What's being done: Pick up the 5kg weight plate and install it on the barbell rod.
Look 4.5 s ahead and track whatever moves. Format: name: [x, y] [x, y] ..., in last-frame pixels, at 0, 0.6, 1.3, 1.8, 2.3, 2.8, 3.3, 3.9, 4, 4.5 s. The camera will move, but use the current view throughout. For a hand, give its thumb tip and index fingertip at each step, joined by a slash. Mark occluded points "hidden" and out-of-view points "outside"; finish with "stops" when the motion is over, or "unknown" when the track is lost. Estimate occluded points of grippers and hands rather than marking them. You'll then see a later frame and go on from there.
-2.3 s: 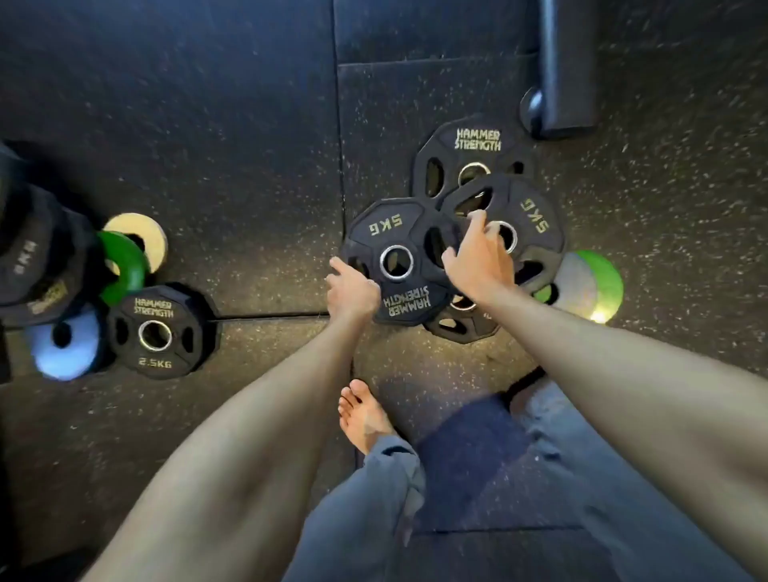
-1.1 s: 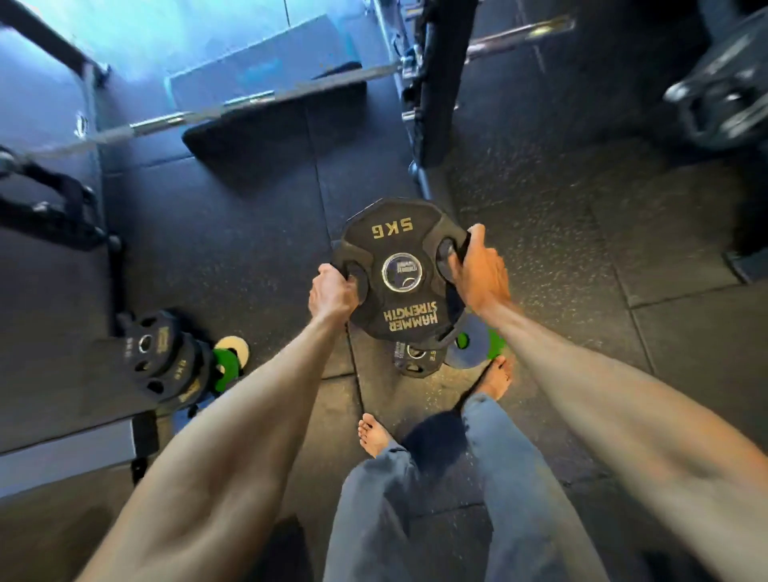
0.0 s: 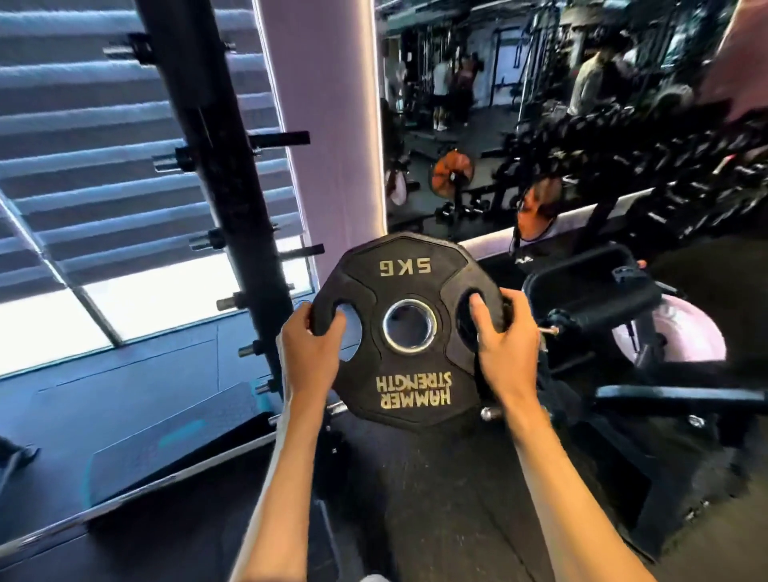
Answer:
black 5kg weight plate: [409, 326] [413, 193] [401, 145] [347, 133] [311, 138] [298, 145] [272, 150] [239, 154] stops
left hand: [341, 311]/[338, 321] [373, 180]/[369, 183] [374, 135]/[372, 135] [332, 117]/[321, 111] [313, 117]/[301, 107] [307, 124]/[298, 115] [280, 135]/[269, 117] [246, 140]/[225, 129] [248, 140]/[227, 133] [304, 231]/[308, 232]
right hand: [475, 299]/[485, 296] [451, 175]/[458, 174] [427, 132]/[430, 132] [366, 122]/[367, 125] [322, 125]/[321, 126] [303, 133]/[300, 135] [280, 133]/[270, 130] [254, 136]/[244, 131] [256, 135]/[244, 129] [298, 224]/[300, 231]

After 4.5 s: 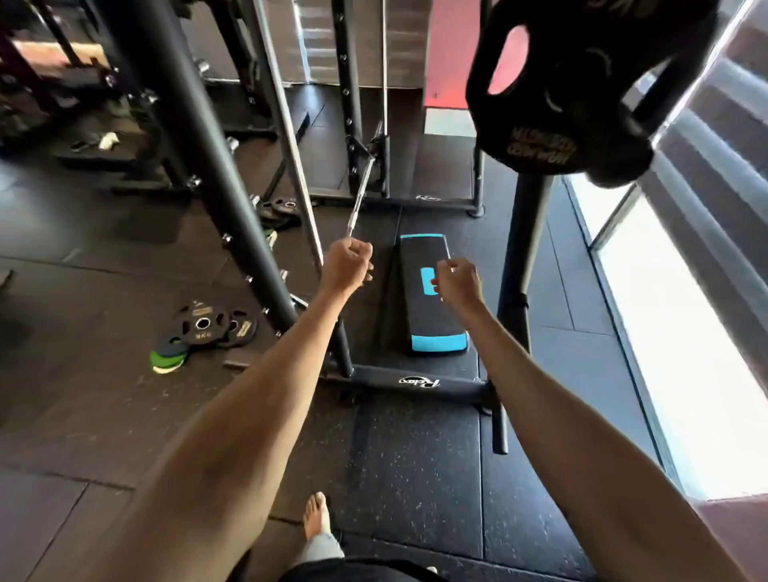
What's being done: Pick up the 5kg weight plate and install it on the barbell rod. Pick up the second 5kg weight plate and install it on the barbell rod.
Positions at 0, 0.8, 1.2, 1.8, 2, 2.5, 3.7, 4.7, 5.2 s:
black 5kg weight plate: [203, 323] [203, 323] [203, 323] [203, 323] [203, 323] [203, 322] [137, 251] [65, 283] [168, 331]
left hand: [368, 247]/[370, 257] [78, 404]/[78, 413] [54, 342]/[53, 351] [99, 285]/[96, 290] [124, 295]/[127, 299] [180, 322]/[170, 322] [99, 231]/[102, 235] [68, 199]/[78, 231] [181, 206]/[170, 241]
right hand: [439, 264]/[433, 275] [114, 379]/[132, 378] [90, 332]/[105, 334] [135, 282]/[135, 287] [154, 286]/[158, 292] [211, 316]/[224, 310] [151, 249]/[165, 249] outside [40, 427]/[50, 440]

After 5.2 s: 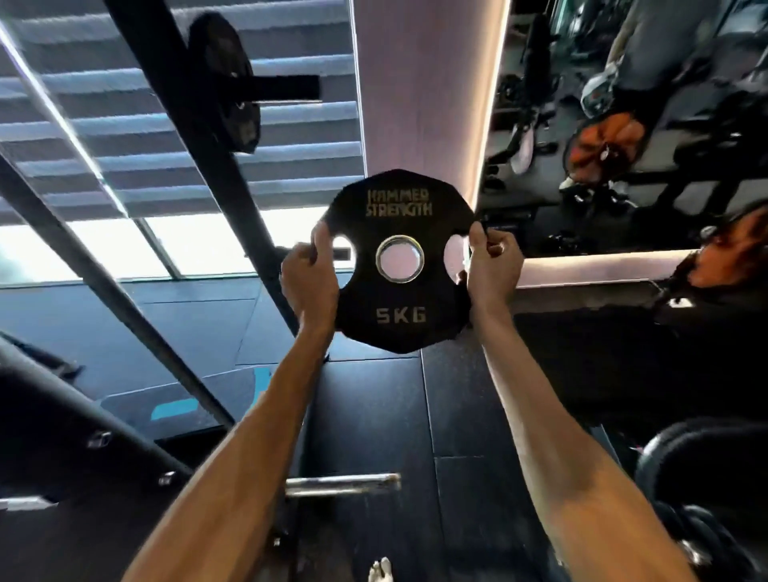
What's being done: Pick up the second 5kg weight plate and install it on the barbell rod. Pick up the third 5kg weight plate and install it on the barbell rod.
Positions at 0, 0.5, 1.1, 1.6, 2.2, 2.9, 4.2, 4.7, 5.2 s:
black 5kg weight plate: [400, 259] [448, 163] [450, 89] [397, 71] [351, 80] [310, 83] [262, 96] stops
left hand: [319, 225]/[330, 266] [391, 125]/[392, 161] [406, 56]/[408, 88] [364, 34]/[362, 67] [331, 57]/[330, 82] [288, 74]/[262, 78] [336, 293]/[339, 289] [462, 483]/[469, 464] outside
right hand: [475, 226]/[478, 237] [513, 142]/[509, 153] [487, 69]/[476, 85] [407, 59]/[403, 74] [337, 60]/[335, 77] [303, 59]/[287, 52] [316, 248]/[317, 267] [410, 466]/[412, 460] outside

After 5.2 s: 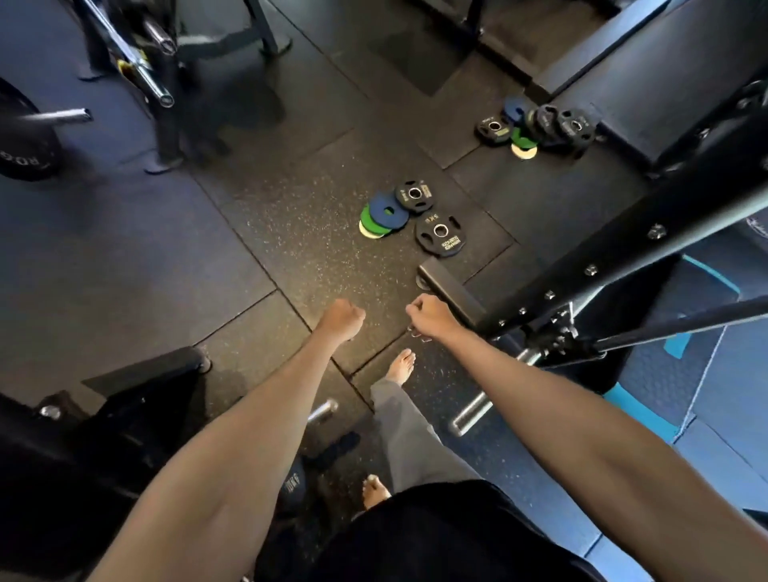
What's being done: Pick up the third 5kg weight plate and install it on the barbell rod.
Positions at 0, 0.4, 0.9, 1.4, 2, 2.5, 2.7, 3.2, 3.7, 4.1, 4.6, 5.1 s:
black 5kg weight plate: [440, 233] [440, 233] [440, 233] [440, 233] [440, 233] [437, 226] [441, 203] [502, 77] outside outside hidden hidden
left hand: [357, 314]/[356, 324] [392, 206]/[389, 212] [413, 168]/[411, 170] [425, 207]/[421, 210] [425, 241]/[421, 248] [416, 225]/[401, 217] [420, 195]/[405, 186] [479, 50]/[474, 42] outside outside unknown
right hand: [407, 308]/[408, 315] [420, 216]/[420, 223] [440, 169]/[436, 178] [449, 203]/[447, 210] [456, 225]/[465, 220] [457, 221]/[467, 220] [465, 203]/[475, 205] [536, 86]/[550, 97] outside unknown

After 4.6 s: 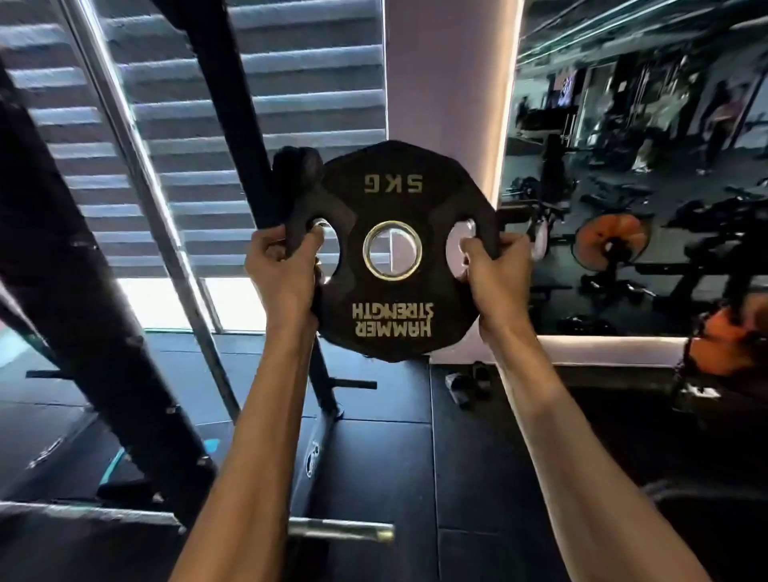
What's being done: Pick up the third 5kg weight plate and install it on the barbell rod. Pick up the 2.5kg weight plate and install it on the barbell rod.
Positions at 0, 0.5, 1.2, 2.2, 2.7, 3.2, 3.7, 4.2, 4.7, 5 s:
black 5kg weight plate: [392, 250] [411, 223] [412, 196] [377, 181] [364, 183] [346, 191] [326, 191] [324, 217] stops
left hand: [320, 227]/[296, 234] [364, 208]/[349, 212] [366, 179]/[364, 187] [346, 165]/[347, 176] [344, 168]/[343, 178] [335, 177]/[318, 178] [317, 188]/[304, 190] [355, 364]/[357, 362] [429, 548]/[437, 527] outside
right hand: [466, 237]/[484, 235] [468, 212]/[479, 218] [460, 182]/[460, 190] [390, 171]/[389, 177] [369, 174]/[368, 179] [350, 180]/[340, 176] [341, 191]/[330, 193] [345, 357]/[355, 367] [396, 511]/[389, 512] outside

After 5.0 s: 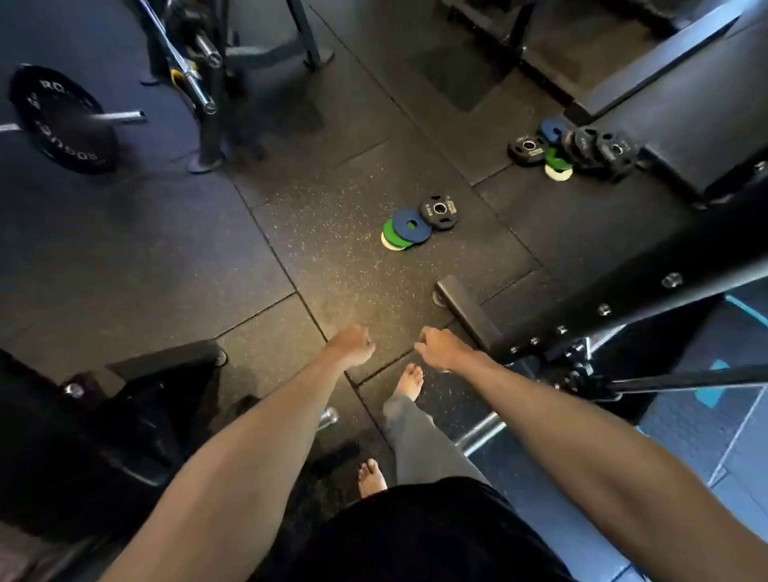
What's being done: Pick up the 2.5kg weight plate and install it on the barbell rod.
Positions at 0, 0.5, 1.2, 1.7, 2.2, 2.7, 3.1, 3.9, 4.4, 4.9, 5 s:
black 2.5kg weight plate: [439, 211] [439, 211] [439, 211] [440, 209] [441, 209] [463, 164] [478, 149] [491, 421] outside outside outside
left hand: [367, 343]/[359, 355] [404, 225]/[399, 234] [429, 163]/[424, 168] [432, 196]/[429, 192] [433, 195]/[434, 194] [458, 139]/[459, 137] [492, 116]/[490, 118] [549, 385]/[552, 370] outside outside outside
right hand: [418, 345]/[424, 347] [442, 238]/[445, 247] [442, 176]/[440, 185] [446, 220]/[452, 226] [451, 216]/[457, 220] [472, 170]/[480, 179] [471, 152]/[483, 163] [455, 457]/[454, 484] outside outside outside

